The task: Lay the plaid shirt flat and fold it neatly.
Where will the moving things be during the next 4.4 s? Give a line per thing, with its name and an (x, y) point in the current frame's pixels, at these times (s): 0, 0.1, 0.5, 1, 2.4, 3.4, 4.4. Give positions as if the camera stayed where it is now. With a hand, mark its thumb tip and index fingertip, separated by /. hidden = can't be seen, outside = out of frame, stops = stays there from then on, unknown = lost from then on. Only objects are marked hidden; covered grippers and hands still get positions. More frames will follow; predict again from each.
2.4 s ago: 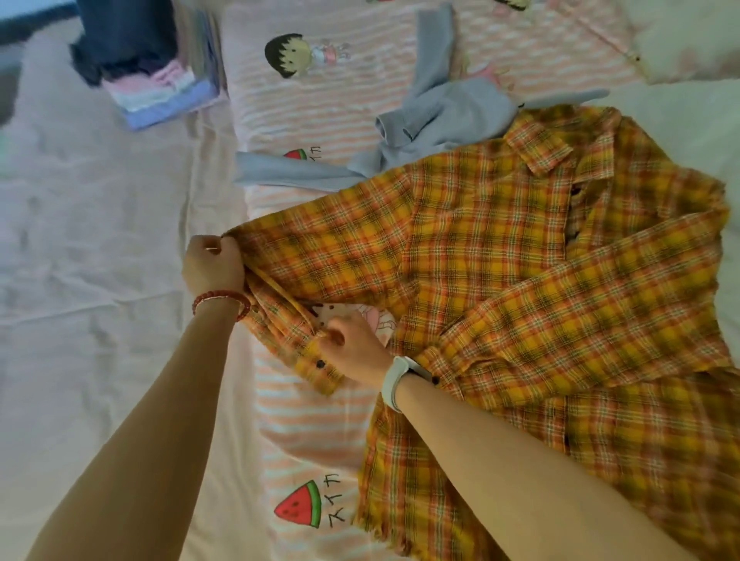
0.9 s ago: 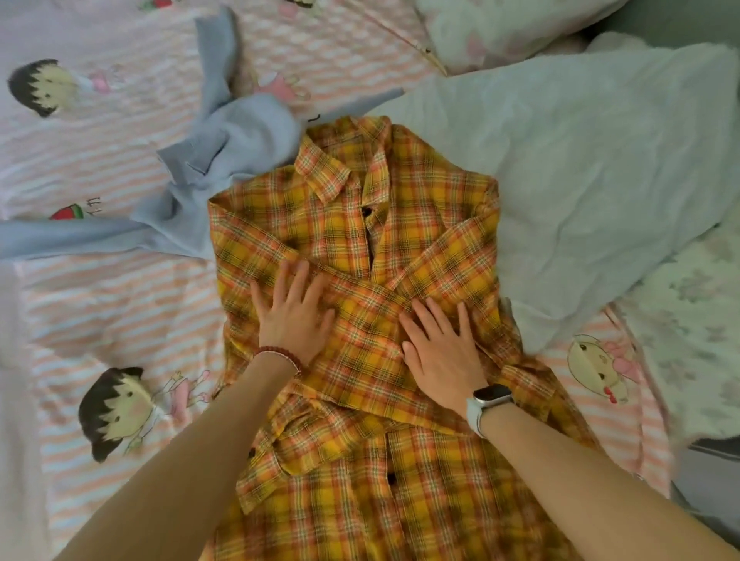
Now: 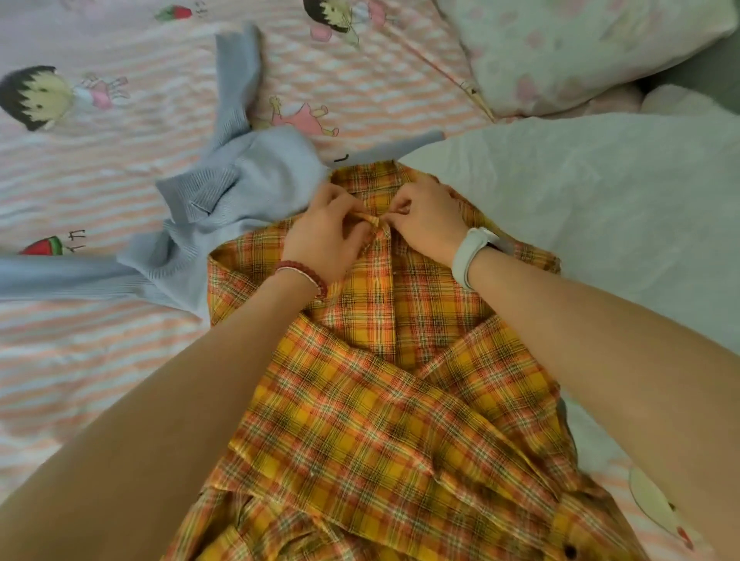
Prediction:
yellow plaid shirt: (387, 399) (391, 399) (386, 377) (390, 400) (409, 550) (409, 527) outside
left hand: (368, 218)/(361, 208) (370, 226)/(353, 202) (353, 226)/(310, 177) (346, 213)/(318, 232) (262, 378)/(242, 369) (237, 319)/(212, 308) outside
right hand: (380, 210)/(389, 213) (390, 206)/(384, 207) (410, 195)/(436, 177) (441, 193)/(450, 188) (496, 364)/(507, 357) (530, 317)/(543, 309) outside

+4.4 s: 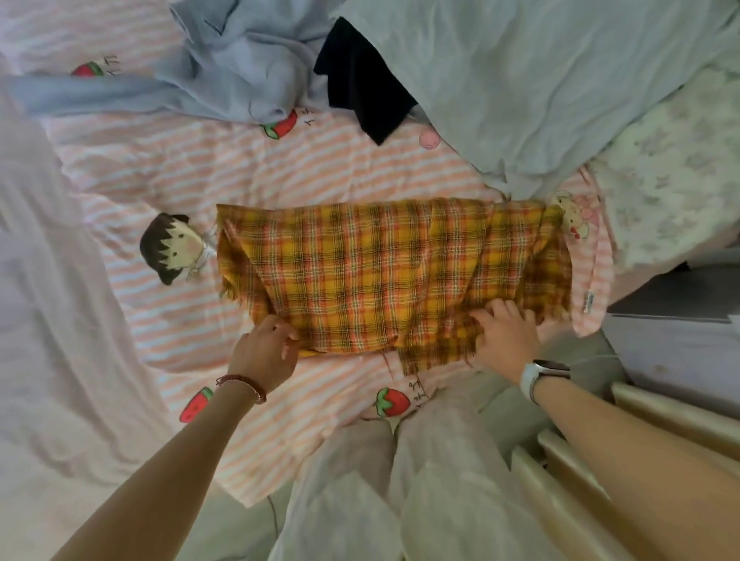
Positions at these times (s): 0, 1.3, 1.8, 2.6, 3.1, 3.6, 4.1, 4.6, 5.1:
left hand: (294, 339)/(295, 333) (199, 214)/(217, 227) (234, 291)/(243, 311) (246, 318)/(257, 325) (294, 315)/(270, 298) (465, 274)/(448, 236) (471, 258)/(446, 224) (479, 245)/(458, 213) (454, 232)/(434, 203)
right hand: (477, 332)/(468, 305) (335, 257)/(329, 223) (345, 266)/(341, 232) (388, 332)/(350, 298) (436, 292)/(429, 265) (530, 218)/(534, 234) (567, 215)/(564, 223) (530, 238)/(530, 248) (580, 245)/(575, 241)

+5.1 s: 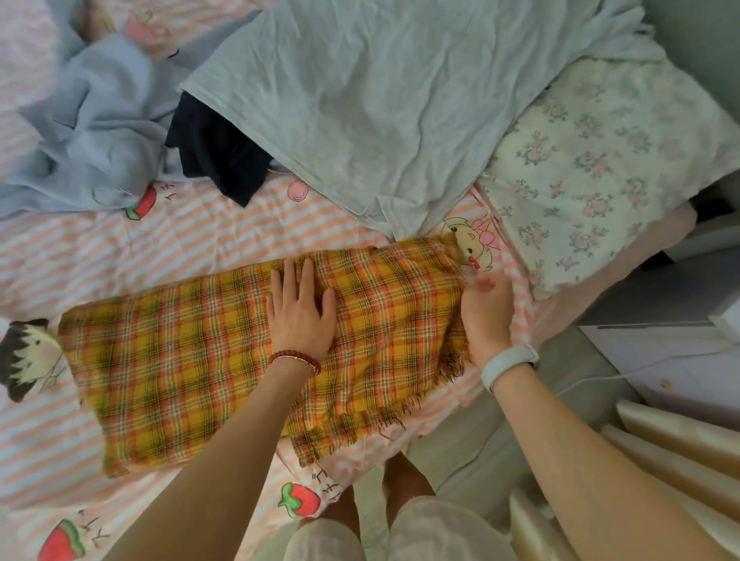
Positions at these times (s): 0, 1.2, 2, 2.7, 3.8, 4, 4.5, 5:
yellow plaid shirt: (261, 353) (266, 346) (274, 350) (289, 344) (274, 351) (273, 352) (267, 355) (184, 380)
left hand: (327, 287)/(304, 257) (334, 287)/(301, 254) (365, 325)/(345, 284) (253, 251)/(252, 262) (401, 341)/(379, 290) (400, 339)/(378, 288) (377, 327)/(368, 288) (106, 373)/(134, 365)
right hand: (475, 276)/(469, 273) (479, 221)/(477, 232) (455, 297)/(456, 275) (395, 233)/(395, 237) (421, 251)/(429, 245) (415, 267)/(438, 237) (407, 286)/(407, 267) (112, 349)/(114, 322)

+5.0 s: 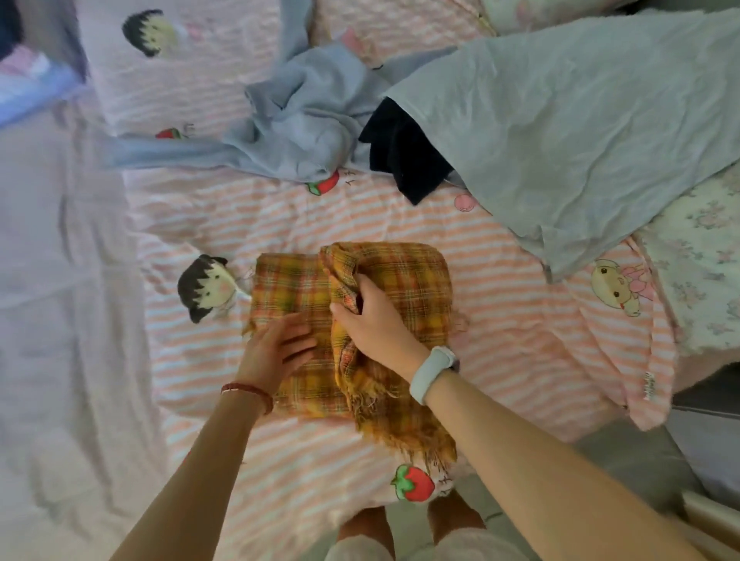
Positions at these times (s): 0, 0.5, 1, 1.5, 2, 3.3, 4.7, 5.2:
yellow plaid shirt: (358, 341) (337, 341) (321, 338) (327, 336) (329, 333) (341, 339) outside outside
left hand: (289, 318)/(305, 318) (280, 305)/(258, 303) (222, 285)/(236, 298) (246, 236)/(254, 252) (242, 240)/(239, 250) (300, 309)/(262, 278) outside outside
right hand: (330, 297)/(327, 275) (370, 324)/(361, 301) (330, 352)/(332, 317) (352, 324)/(363, 288) (346, 311)/(358, 279) (389, 311)/(414, 278) outside outside

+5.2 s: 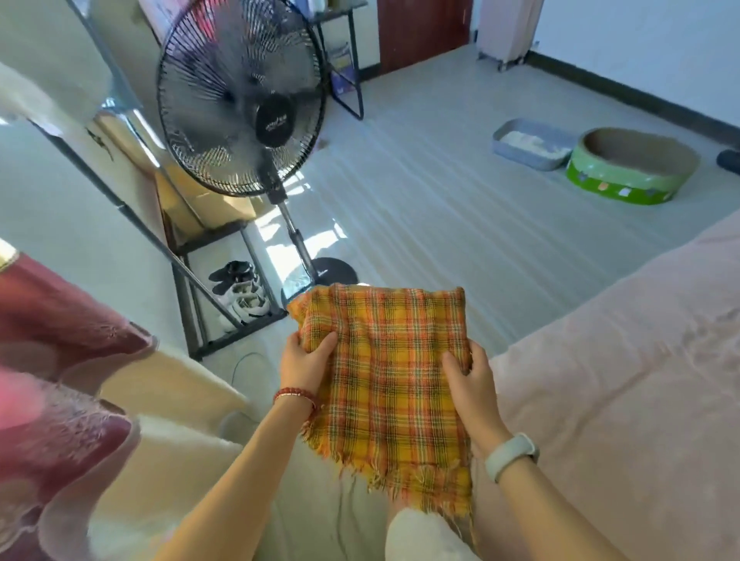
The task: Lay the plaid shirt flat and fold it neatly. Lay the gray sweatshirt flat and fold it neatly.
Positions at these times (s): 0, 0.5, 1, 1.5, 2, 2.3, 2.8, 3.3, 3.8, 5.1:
yellow plaid shirt: (387, 387) (420, 231) (519, 176) (667, 165) outside outside outside stops
left hand: (336, 330)/(314, 329) (389, 170)/(370, 172) (516, 117)/(504, 118) (690, 107)/(677, 108) outside outside outside outside outside outside
right hand: (444, 348)/(449, 333) (468, 195)/(475, 189) (579, 155)/(589, 156) outside outside outside outside outside outside outside

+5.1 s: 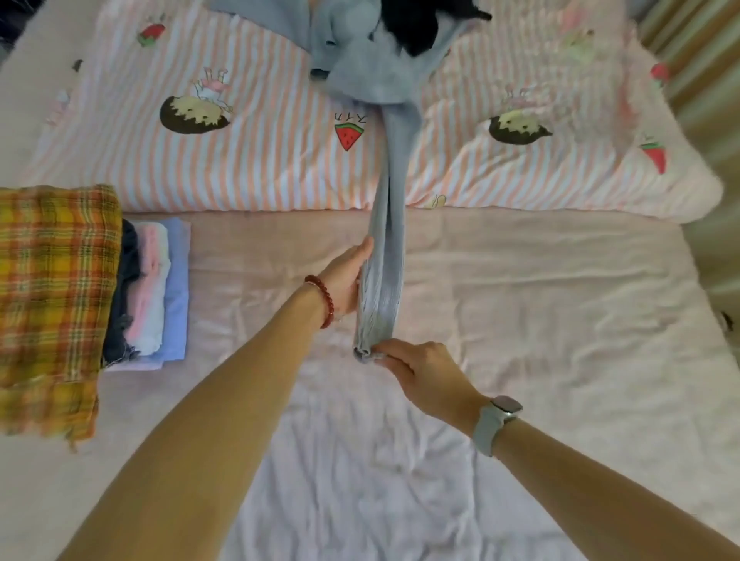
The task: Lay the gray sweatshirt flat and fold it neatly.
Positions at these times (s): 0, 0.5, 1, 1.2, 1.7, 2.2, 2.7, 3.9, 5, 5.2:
gray sweatshirt: (372, 69) (363, 197) (281, 401) (299, 445) (326, 420) (345, 304) (344, 207) (356, 65) outside outside
black garment: (422, 20) (456, 118) (401, 368) (427, 399) (504, 396) hidden hidden hidden hidden hidden
left hand: (373, 241)/(388, 266) (362, 505)/(373, 534) (319, 457)/(288, 416) (333, 536)/(353, 500) (273, 353)/(313, 377) unknown
right hand: (380, 355)/(372, 352) (379, 345)/(391, 332) outside (409, 492)/(419, 434) (502, 333)/(523, 274) unknown

